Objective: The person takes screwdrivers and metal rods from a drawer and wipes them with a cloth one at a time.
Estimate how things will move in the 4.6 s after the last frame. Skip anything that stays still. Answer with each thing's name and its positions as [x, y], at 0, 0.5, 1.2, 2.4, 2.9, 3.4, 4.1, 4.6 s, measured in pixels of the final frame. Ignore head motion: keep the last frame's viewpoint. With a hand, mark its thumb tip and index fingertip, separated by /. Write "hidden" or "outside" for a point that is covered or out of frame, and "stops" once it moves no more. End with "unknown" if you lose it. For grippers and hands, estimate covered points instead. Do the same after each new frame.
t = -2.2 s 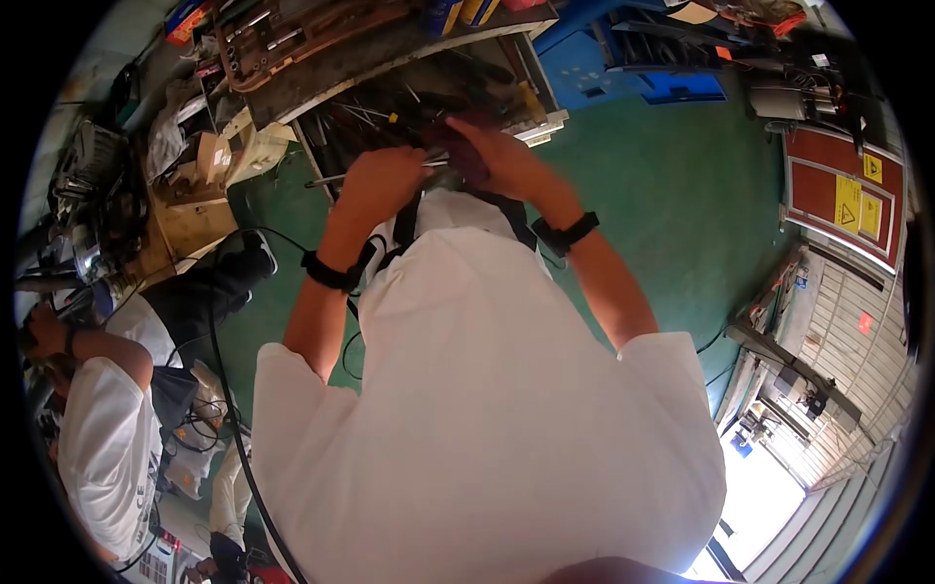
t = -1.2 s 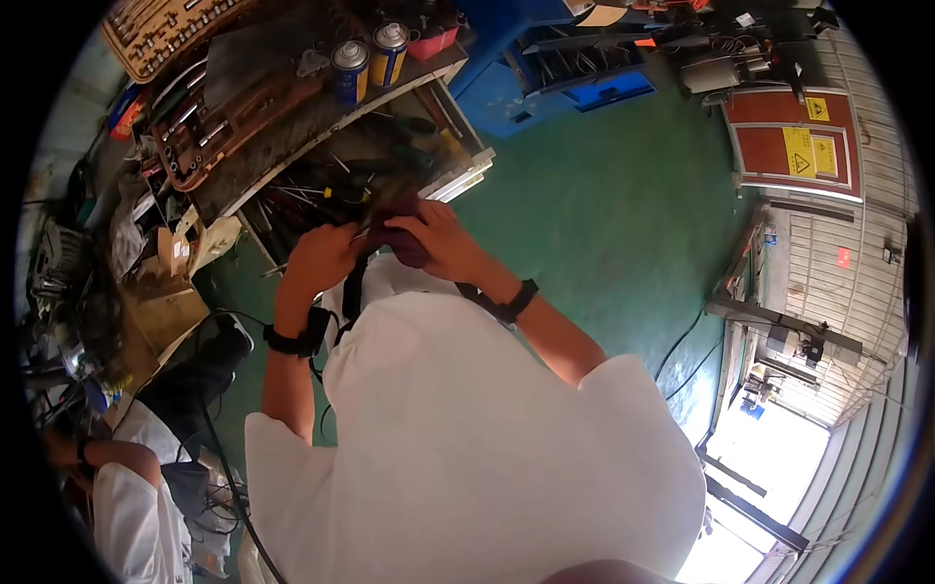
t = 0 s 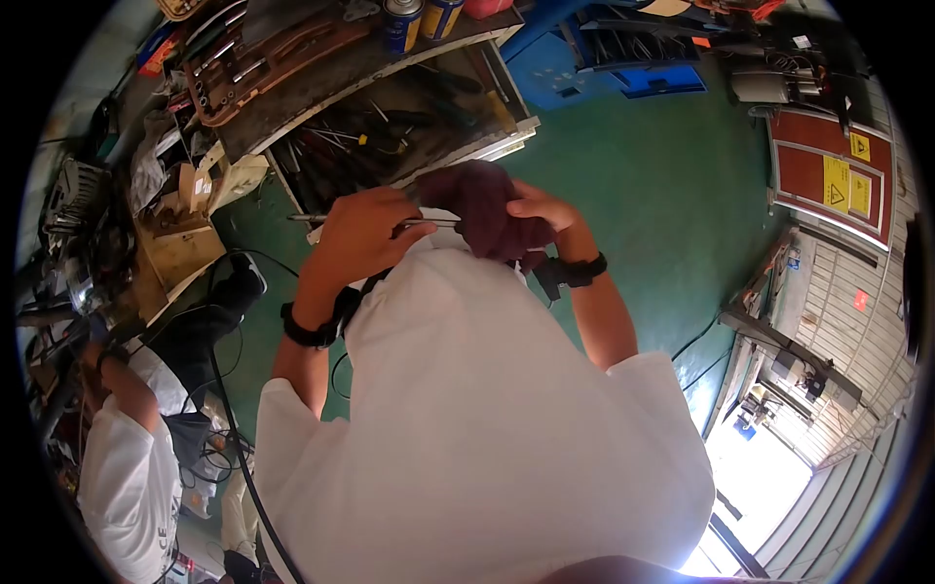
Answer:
maroon cloth: [485, 207] [484, 171] [452, 176] [524, 164] [501, 154] [506, 139] [484, 158] [415, 159]
green-handled screwdriver: [402, 222] [393, 204] [383, 194] [412, 183] [433, 162] [423, 168] [298, 206] [341, 168]
left hand: [430, 230]/[411, 226] [414, 210]/[396, 207] [405, 198]/[382, 198] [413, 189]/[397, 194] [421, 166]/[407, 198] [420, 178]/[409, 184] [314, 186]/[306, 196] [349, 171]/[334, 169]
right hand: [512, 205]/[470, 184] [476, 180]/[487, 137] [442, 196]/[444, 162] [560, 128]/[557, 127] [540, 132]/[531, 104] [483, 148]/[503, 126] [490, 169]/[486, 136] [409, 182]/[412, 139]

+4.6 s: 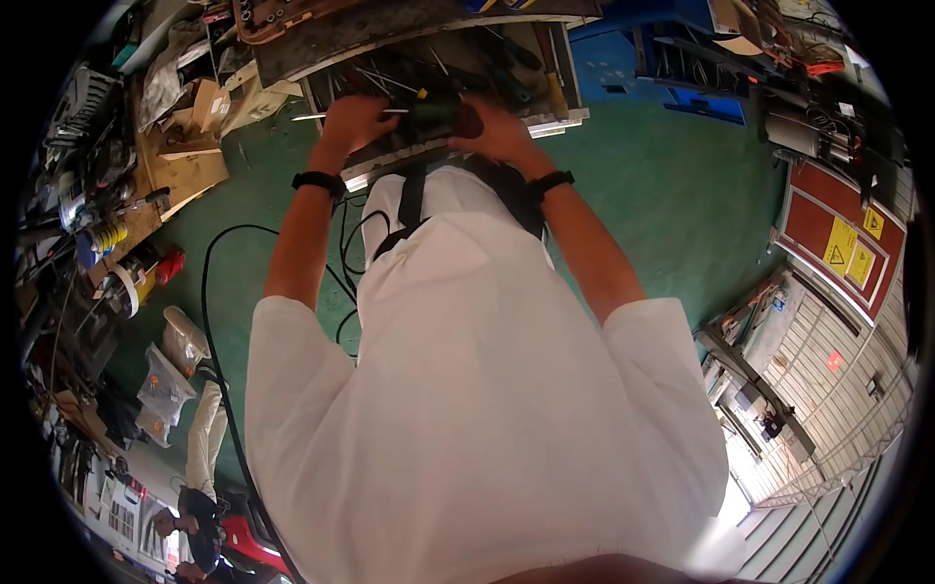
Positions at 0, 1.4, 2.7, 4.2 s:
maroon cloth: [467, 123] [507, 165] [550, 174] [538, 155]
green-handled screwdriver: [383, 112] [491, 110] [495, 77] [495, 77]
left hand: [395, 119]/[378, 113] [397, 114]/[393, 94] [474, 91]/[454, 86] [527, 225]/[512, 209]
right hand: [456, 145]/[468, 102] [503, 136]/[506, 149] [559, 146]/[559, 150] [527, 167]/[520, 132]

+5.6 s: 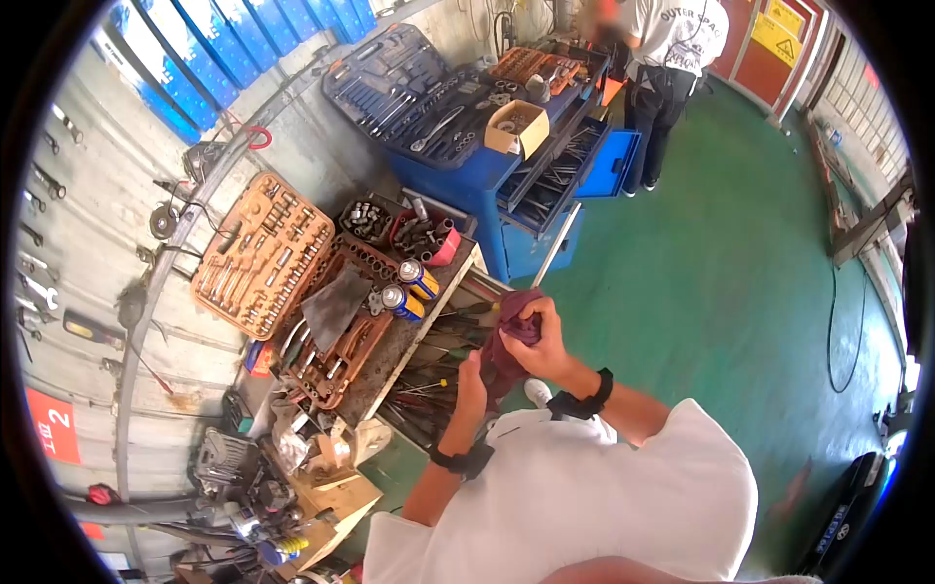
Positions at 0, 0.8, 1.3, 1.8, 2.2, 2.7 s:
maroon cloth: [508, 339] [475, 328] [545, 255] [601, 279] [674, 254] [520, 299]
long black-handled screwdriver: [523, 304] [481, 297] [535, 268] [545, 332] [516, 341] [566, 291]
left hand: [472, 349]/[495, 341] [492, 361]/[474, 341] [516, 341]/[499, 338] [530, 371]/[522, 374] [497, 397]/[493, 393] [537, 381]/[537, 376]
right hand: [503, 327]/[523, 311] [460, 337]/[475, 313] [539, 244]/[561, 231] [595, 264]/[617, 255] [700, 240]/[694, 231] [576, 274]/[545, 237]

